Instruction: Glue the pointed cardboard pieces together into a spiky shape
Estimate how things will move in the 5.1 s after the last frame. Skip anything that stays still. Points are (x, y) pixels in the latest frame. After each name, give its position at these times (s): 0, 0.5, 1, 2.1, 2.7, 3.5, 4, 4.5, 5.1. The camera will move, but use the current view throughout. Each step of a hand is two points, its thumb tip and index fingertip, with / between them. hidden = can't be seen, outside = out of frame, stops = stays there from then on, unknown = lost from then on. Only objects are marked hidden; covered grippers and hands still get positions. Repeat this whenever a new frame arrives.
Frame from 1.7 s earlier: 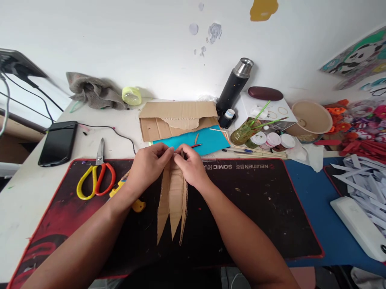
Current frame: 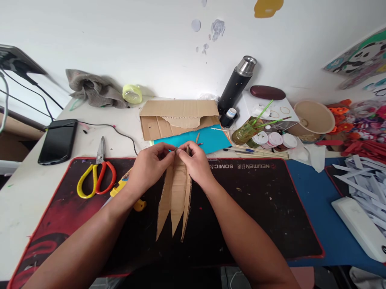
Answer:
spiky brown cardboard piece: (176, 192) (174, 190) (175, 190) (178, 192) (177, 192) (168, 189) (173, 187) (172, 188) (175, 190)

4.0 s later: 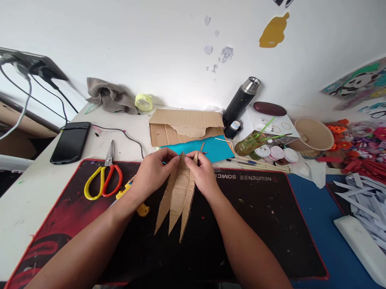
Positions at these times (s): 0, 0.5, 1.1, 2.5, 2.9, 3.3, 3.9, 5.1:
spiky brown cardboard piece: (178, 193) (177, 195) (179, 197) (177, 197) (176, 195) (171, 189) (105, 148) (130, 178)
yellow hot glue gun: (129, 190) (129, 190) (129, 190) (129, 190) (129, 190) (129, 190) (129, 195) (210, 155)
left hand: (179, 157)/(178, 160) (179, 158)/(183, 155) (181, 159)/(184, 158) (181, 159)/(180, 162) (183, 166)/(180, 161) (180, 170)/(171, 170) (99, 127)/(102, 122) (140, 155)/(145, 152)
right hand: (185, 157)/(186, 160) (185, 158)/(187, 162) (185, 159)/(188, 163) (185, 158)/(187, 161) (187, 157)/(190, 159) (188, 156)/(187, 158) (126, 214)/(138, 193) (217, 164)/(210, 171)

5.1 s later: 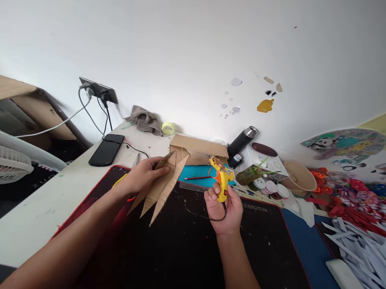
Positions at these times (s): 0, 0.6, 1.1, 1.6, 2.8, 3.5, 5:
spiky brown cardboard piece: (160, 185) (165, 188) (163, 192) (164, 193) (165, 194) (165, 195) (165, 198)
yellow hot glue gun: (221, 177) (211, 173) (199, 173) (197, 173) (198, 170) (200, 169) (201, 168)
left hand: (173, 168)/(172, 167) (177, 171)/(179, 163) (173, 173)/(177, 160) (173, 174)/(179, 160) (173, 175)/(178, 162) (174, 176)/(180, 163) (177, 177)/(179, 175)
right hand: (226, 184)/(221, 189) (214, 175)/(200, 175) (194, 175)/(192, 187) (191, 177)/(196, 194) (191, 175)/(195, 181) (194, 173)/(199, 184) (197, 173)/(203, 185)

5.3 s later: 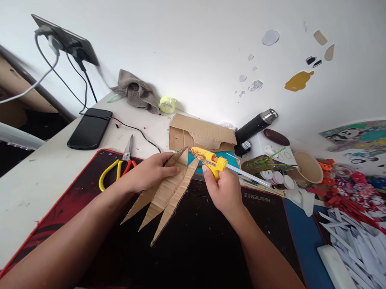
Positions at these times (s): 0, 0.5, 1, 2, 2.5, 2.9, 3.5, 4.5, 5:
yellow hot glue gun: (210, 160) (210, 163) (224, 158) (227, 159) (218, 164) stops
right hand: (204, 166)/(209, 179) (203, 169)/(211, 184) (218, 160)/(212, 171) (225, 160)/(214, 169) (211, 167)/(215, 188) (210, 168)/(216, 188) stops

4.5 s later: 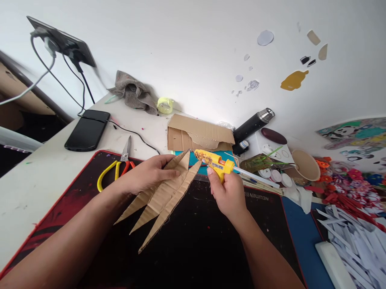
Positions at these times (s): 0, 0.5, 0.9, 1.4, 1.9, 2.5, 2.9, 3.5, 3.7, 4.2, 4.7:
yellow hot glue gun: (216, 163) (214, 164) (212, 165) (211, 166) (208, 168) (206, 168) (209, 167) (206, 168) (203, 170) (206, 168) (208, 166)
left hand: (184, 173)/(188, 166) (185, 173)/(188, 165) (183, 173)/(185, 167) (180, 173)/(183, 168) (180, 172)/(183, 164) stops
right hand: (208, 168)/(215, 188) (207, 170)/(214, 189) (205, 171)/(214, 189) (205, 172)/(211, 185) (201, 175)/(207, 185) (201, 174)/(209, 187) (203, 173)/(211, 188) (200, 175)/(204, 184) (198, 176)/(202, 184) (200, 174)/(203, 179) (202, 173)/(209, 184)

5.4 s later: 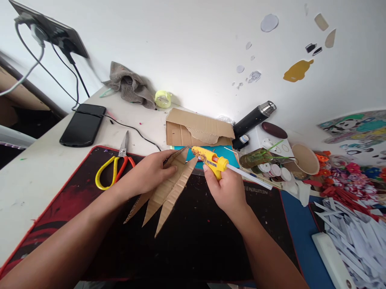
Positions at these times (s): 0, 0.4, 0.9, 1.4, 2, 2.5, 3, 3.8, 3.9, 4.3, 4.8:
spiky brown cardboard piece: (164, 189) (163, 189) (164, 188) (147, 153) (162, 169) (167, 179) (175, 189) (176, 189) (175, 193) (179, 196) (180, 198)
yellow hot glue gun: (212, 160) (213, 160) (215, 160) (214, 166) (184, 182) (194, 190) stops
left hand: (178, 166)/(183, 157) (178, 167)/(182, 163) (180, 166)/(182, 161) (158, 133)/(158, 127) (171, 144)/(172, 135) (178, 152)/(172, 146) (184, 163)/(180, 156) (186, 157)/(182, 158) (187, 158)/(183, 158) (188, 160)/(185, 159) (190, 161)/(187, 163)
right hand: (205, 166)/(214, 180) (206, 167)/(215, 182) (206, 167)/(217, 183) (214, 166)/(202, 172) (176, 176)/(179, 194) (205, 168)/(201, 171) (201, 156)/(194, 160) (195, 158)/(193, 164) (195, 158)/(194, 164) (194, 161)/(195, 167) (195, 162)/(196, 168)

